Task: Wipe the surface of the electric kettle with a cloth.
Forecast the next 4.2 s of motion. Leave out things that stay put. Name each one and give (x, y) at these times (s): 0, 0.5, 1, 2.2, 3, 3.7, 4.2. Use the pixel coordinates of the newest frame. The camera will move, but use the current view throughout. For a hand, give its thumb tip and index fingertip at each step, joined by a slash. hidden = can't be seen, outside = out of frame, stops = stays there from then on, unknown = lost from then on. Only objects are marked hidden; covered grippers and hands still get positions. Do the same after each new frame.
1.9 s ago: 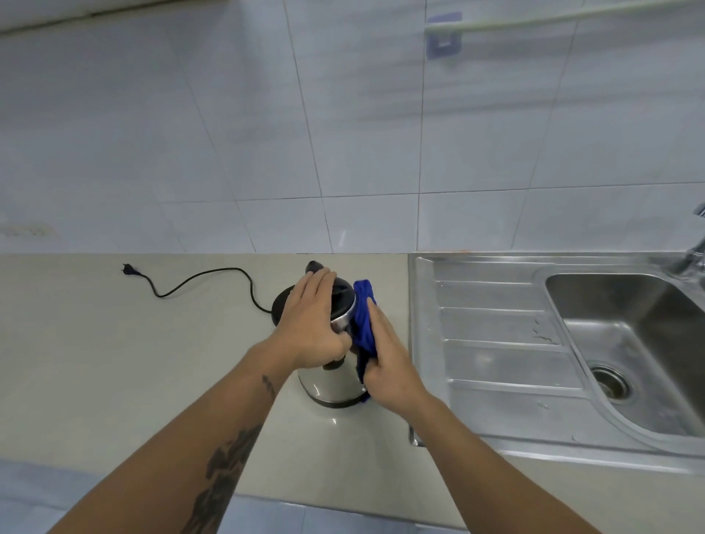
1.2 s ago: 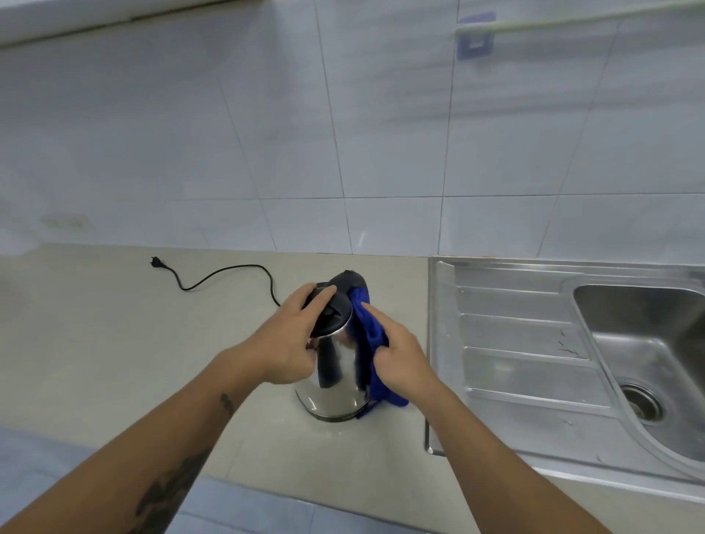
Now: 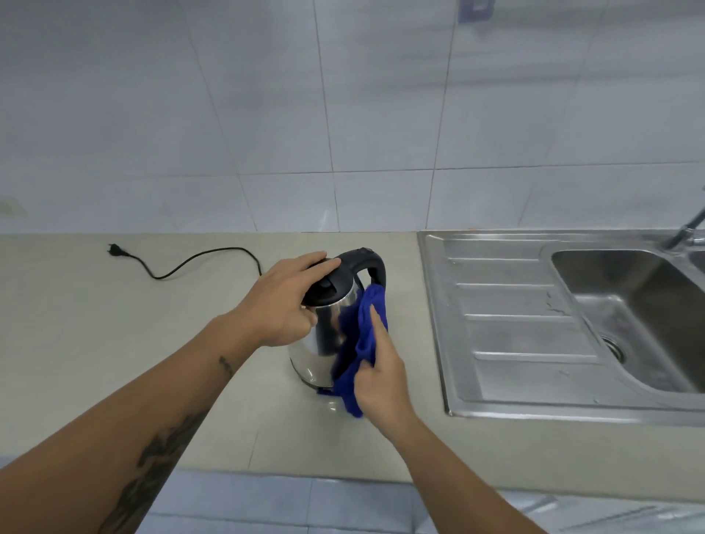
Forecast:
steel electric kettle: (328, 330) (323, 335) (313, 341) (313, 340) (317, 344) (333, 333) (339, 322)
blue cloth: (361, 350) (359, 356) (345, 347) (347, 367) (359, 365) (365, 353) (362, 328)
left hand: (307, 309)/(335, 254) (319, 316)/(329, 257) (323, 319)/(326, 259) (313, 311)/(323, 264) (302, 314)/(336, 266) (352, 312)/(345, 259) (308, 286)/(334, 257)
right hand: (371, 374)/(367, 310) (363, 387)/(367, 310) (345, 381)/(366, 312) (373, 334)/(359, 322) (369, 377)/(382, 310) (369, 369)/(391, 307) (361, 367)/(378, 304)

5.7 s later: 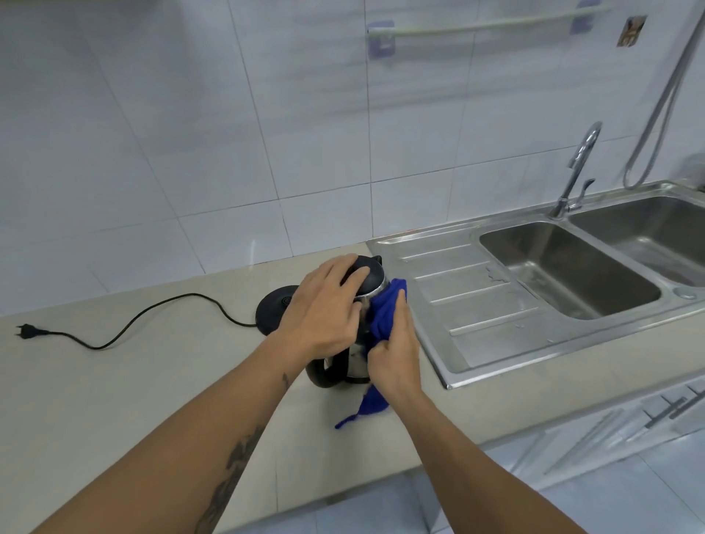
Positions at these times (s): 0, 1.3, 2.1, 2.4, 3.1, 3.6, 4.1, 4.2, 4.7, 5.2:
steel electric kettle: (355, 325) (351, 326) (338, 324) (336, 325) (334, 322) (334, 322) (333, 322) (329, 322) (322, 320) (283, 265)
blue cloth: (381, 330) (377, 316) (379, 361) (413, 356) (460, 329) stops
left hand: (355, 301)/(361, 267) (338, 288)/(363, 261) (334, 313)/(339, 267) (314, 308)/(334, 264) (350, 333)/(358, 291) (261, 362)/(259, 332) (260, 345)/(259, 337) (262, 344)/(256, 333) (252, 327)/(243, 313) (211, 263)/(203, 248)
right hand: (382, 349)/(402, 290) (371, 345)/(395, 287) (391, 351)/(378, 301) (422, 331)/(396, 306) (445, 366)/(444, 329) (372, 334)/(366, 306) (348, 330)/(343, 294) (342, 329)/(342, 294) (329, 330)/(333, 292) (278, 270)/(293, 247)

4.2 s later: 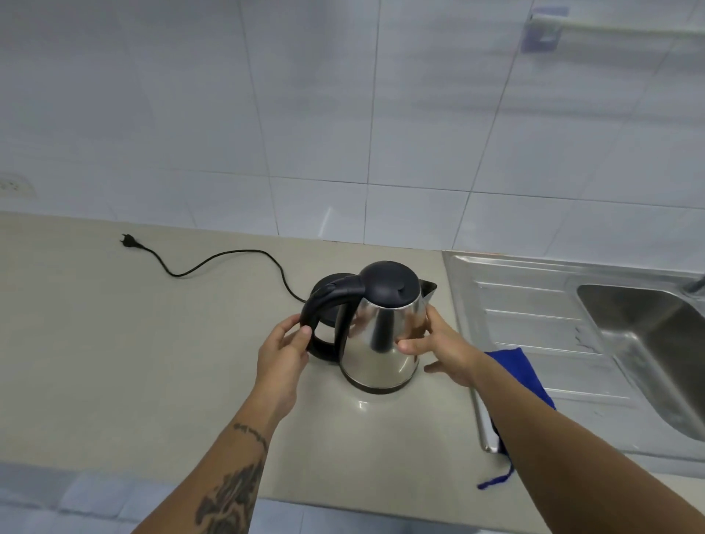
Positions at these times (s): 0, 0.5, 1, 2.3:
steel electric kettle: (380, 330) (374, 326) (352, 257) (344, 268)
left hand: (309, 332)/(307, 318) (305, 310)/(301, 294) (286, 235)/(283, 219) (283, 258)/(284, 239)
right hand: (393, 349)/(403, 307) (378, 343)/(396, 305) (347, 264)/(369, 243) (342, 275)/(364, 257)

